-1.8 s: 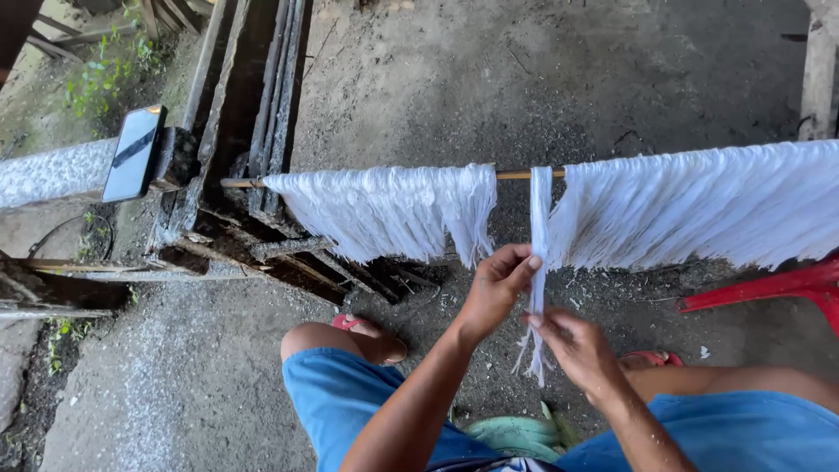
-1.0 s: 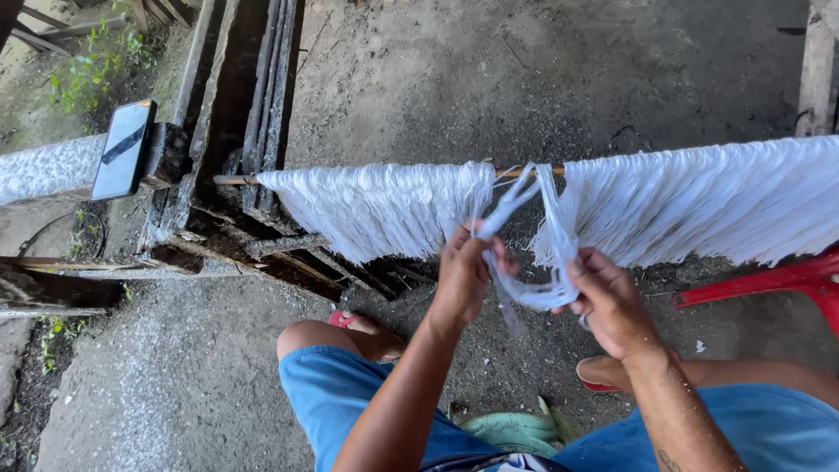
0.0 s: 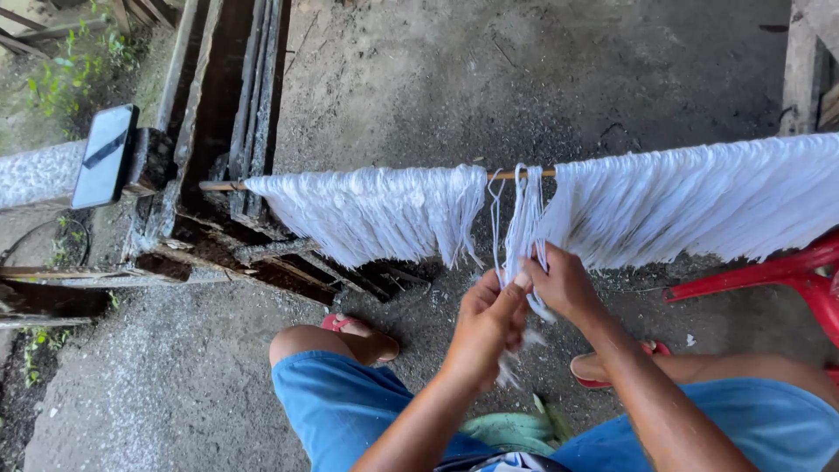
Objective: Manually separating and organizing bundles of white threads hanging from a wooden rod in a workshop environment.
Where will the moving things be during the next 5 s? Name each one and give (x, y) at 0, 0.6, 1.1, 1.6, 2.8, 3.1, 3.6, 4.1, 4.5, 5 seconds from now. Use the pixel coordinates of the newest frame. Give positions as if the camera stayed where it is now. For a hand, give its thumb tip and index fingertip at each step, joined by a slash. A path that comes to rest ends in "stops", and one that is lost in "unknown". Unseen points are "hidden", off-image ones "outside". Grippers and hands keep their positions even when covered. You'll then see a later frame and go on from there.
left hand: (524, 278)/(520, 294) (519, 284)/(514, 278) (471, 267)/(474, 272) (529, 311)/(522, 314) (528, 308)/(525, 313) (527, 312)/(521, 317) (520, 279)/(518, 287) (488, 284)/(484, 304) (480, 289)/(474, 301) (535, 308)/(528, 314)
right hand: (524, 261)/(533, 265) (554, 294)/(541, 282) (567, 272)/(564, 278) (534, 320)/(531, 325) (525, 338)/(525, 335) (522, 296)/(521, 290) (525, 296)/(530, 297) (542, 310)/(529, 315) (575, 322)/(557, 322) (543, 342)/(535, 337)

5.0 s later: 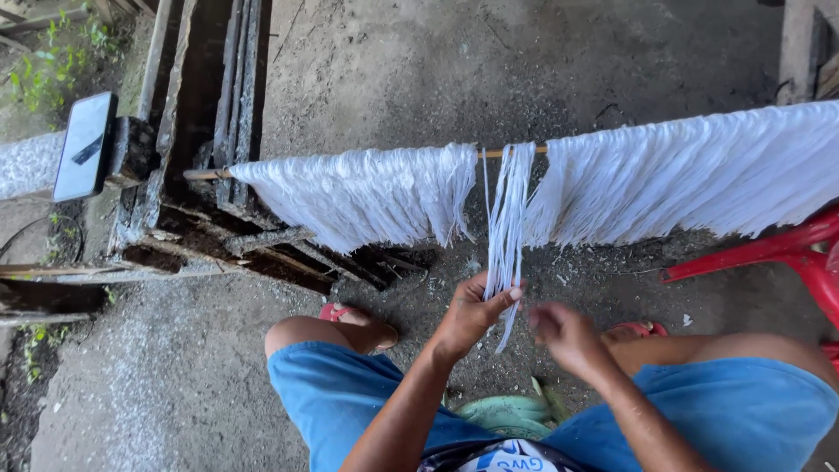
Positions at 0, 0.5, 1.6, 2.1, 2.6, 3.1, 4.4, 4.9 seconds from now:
left hand: (530, 287)/(523, 294) (521, 298)/(515, 301) (471, 284)/(472, 275) (454, 272)/(460, 273) (490, 293)/(487, 292) (486, 272)/(491, 277) (501, 298)/(497, 296) (496, 302)/(494, 309)
right hand: (539, 322)/(532, 317) (550, 277)/(547, 284) (539, 260)/(530, 255) (516, 267)/(516, 267) (506, 265)/(502, 266) (515, 268)/(515, 272) (497, 284)/(495, 279) (501, 294)/(497, 293)

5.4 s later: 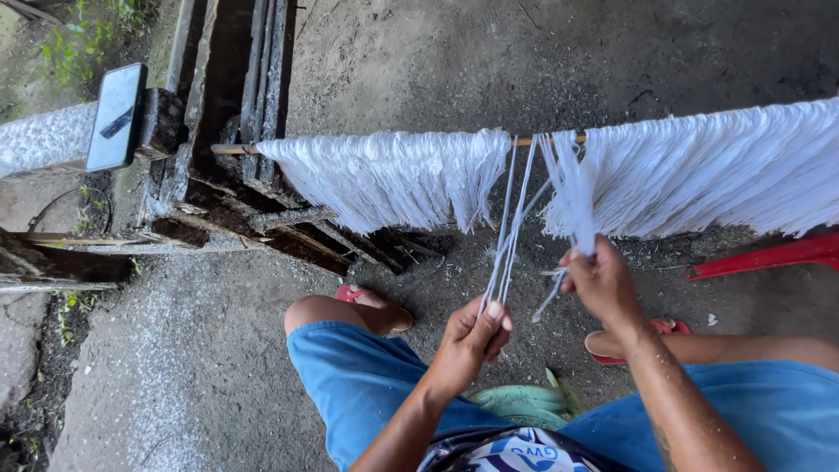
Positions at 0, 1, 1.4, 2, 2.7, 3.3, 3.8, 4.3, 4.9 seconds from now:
small bundle of white threads: (548, 220) (490, 174) (494, 181) (493, 201) (491, 227) (482, 205) (480, 211) (474, 211) hidden
small bundle of white threads: hidden (571, 192) (544, 185) (539, 187) (565, 207) (531, 220) (527, 213) (539, 210) (552, 232)
left hand: (499, 307)/(510, 330) (487, 166)/(492, 142) (482, 142)/(485, 132) (481, 161)/(482, 131) (468, 186)/(452, 123) (498, 231)/(444, 208) (488, 268)/(463, 247) (481, 262)/(441, 234) (547, 248)/(547, 251)
right hand: (571, 256)/(569, 245) (548, 240)/(544, 218) (545, 149)/(550, 148) (536, 171)/(531, 179) (575, 199)/(565, 212) (508, 239)/(504, 253) (522, 188)/(526, 206) (521, 219)/(532, 240) (552, 248)/(553, 244)

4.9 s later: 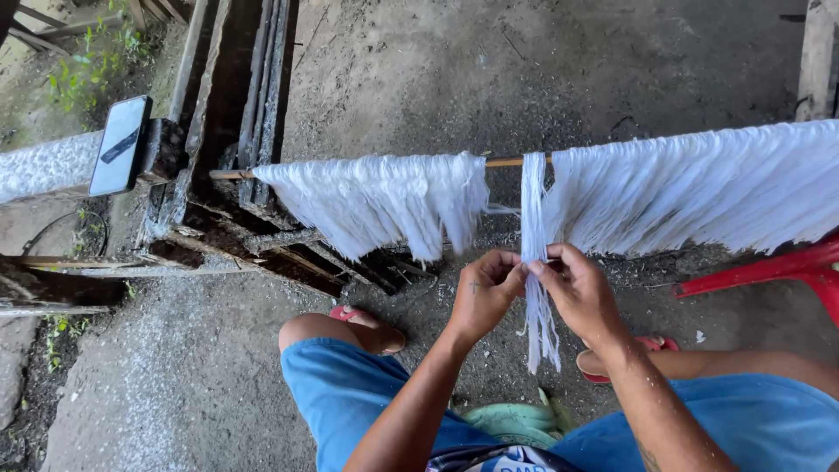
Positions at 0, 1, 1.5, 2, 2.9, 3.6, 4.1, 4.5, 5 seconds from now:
small bundle of white threads: (535, 252) (528, 250) (526, 247) (515, 244) (522, 251) (521, 252) (523, 248) (515, 254) (516, 256)
left hand: (531, 267)/(531, 269) (505, 276)/(521, 277) (507, 278)/(521, 286) (514, 274)/(510, 290) (507, 282)/(504, 279) (513, 301)/(507, 302) (502, 297)/(492, 303) (497, 313)/(502, 317) (510, 327)/(508, 335)
right hand: (535, 267)/(537, 263) (544, 277)/(541, 277) (523, 283)/(519, 292) (527, 267)/(527, 278) (563, 275)/(557, 282) (549, 290)/(551, 289) (560, 302)/(551, 301) (551, 285)/(538, 294) (557, 274)/(556, 279)

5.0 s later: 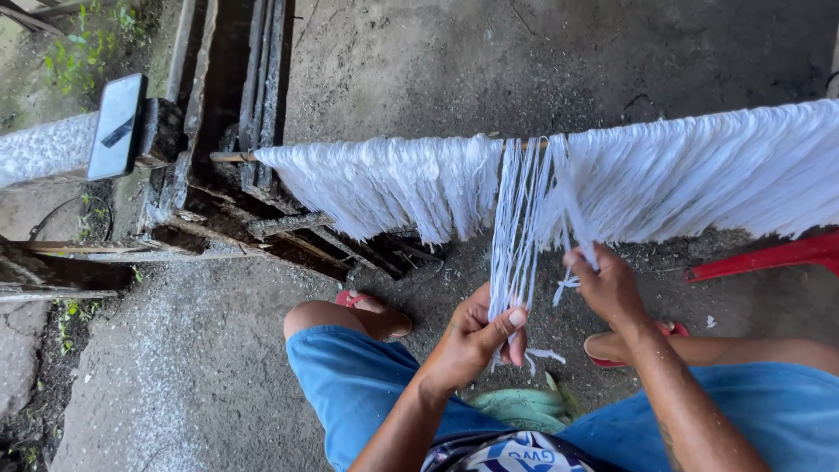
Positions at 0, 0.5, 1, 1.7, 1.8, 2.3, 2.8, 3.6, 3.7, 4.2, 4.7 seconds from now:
left hand: (525, 312)/(521, 320) (527, 312)/(525, 319) (537, 306)/(519, 311) (519, 276)/(510, 262) (537, 270)/(532, 258) (560, 289)/(549, 280) (551, 289)/(535, 294) (557, 307)/(545, 305) (534, 279)/(526, 287) (533, 268)/(531, 268) (544, 282)/(539, 280)
right hand: (570, 257)/(568, 262) (551, 263)/(551, 272) (523, 294)/(519, 293) (525, 302)/(519, 310) (521, 319)/(512, 331) (545, 274)/(539, 261) (537, 281)/(534, 279) (528, 282)/(528, 284) (532, 280)/(535, 282) (524, 289)/(530, 289) (535, 297)/(535, 295)

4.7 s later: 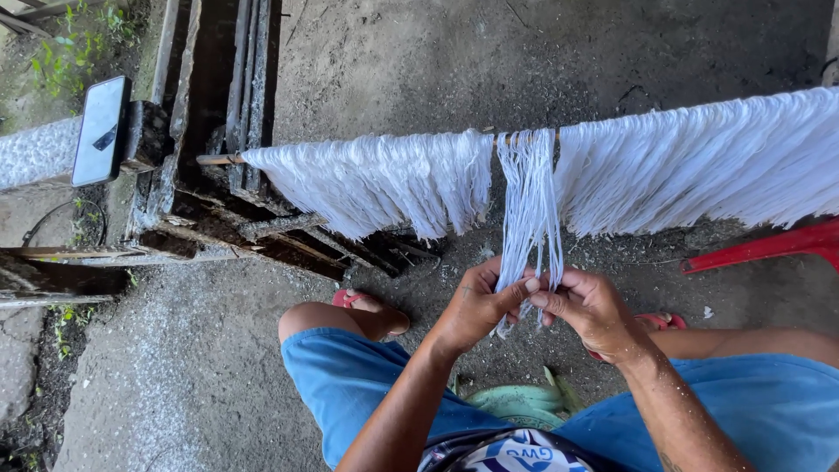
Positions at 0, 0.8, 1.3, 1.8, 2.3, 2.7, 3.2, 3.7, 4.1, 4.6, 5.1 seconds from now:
left hand: (539, 281)/(535, 279) (505, 272)/(506, 275) (481, 282)/(483, 289) (517, 298)/(509, 307) (508, 283)/(502, 289) (502, 281)/(497, 283) (495, 296)/(487, 311) (492, 275)/(493, 283) (488, 286)/(491, 291) (499, 301)/(495, 305) (481, 297)/(487, 310)
right hand: (531, 296)/(531, 294) (508, 256)/(514, 262) (547, 253)/(546, 259) (508, 267)/(507, 270) (509, 276)/(507, 275) (512, 275)/(510, 276) (549, 248)/(549, 241) (497, 266)/(499, 272) (511, 263)/(510, 263) (478, 280)/(472, 285) (491, 273)/(495, 285)

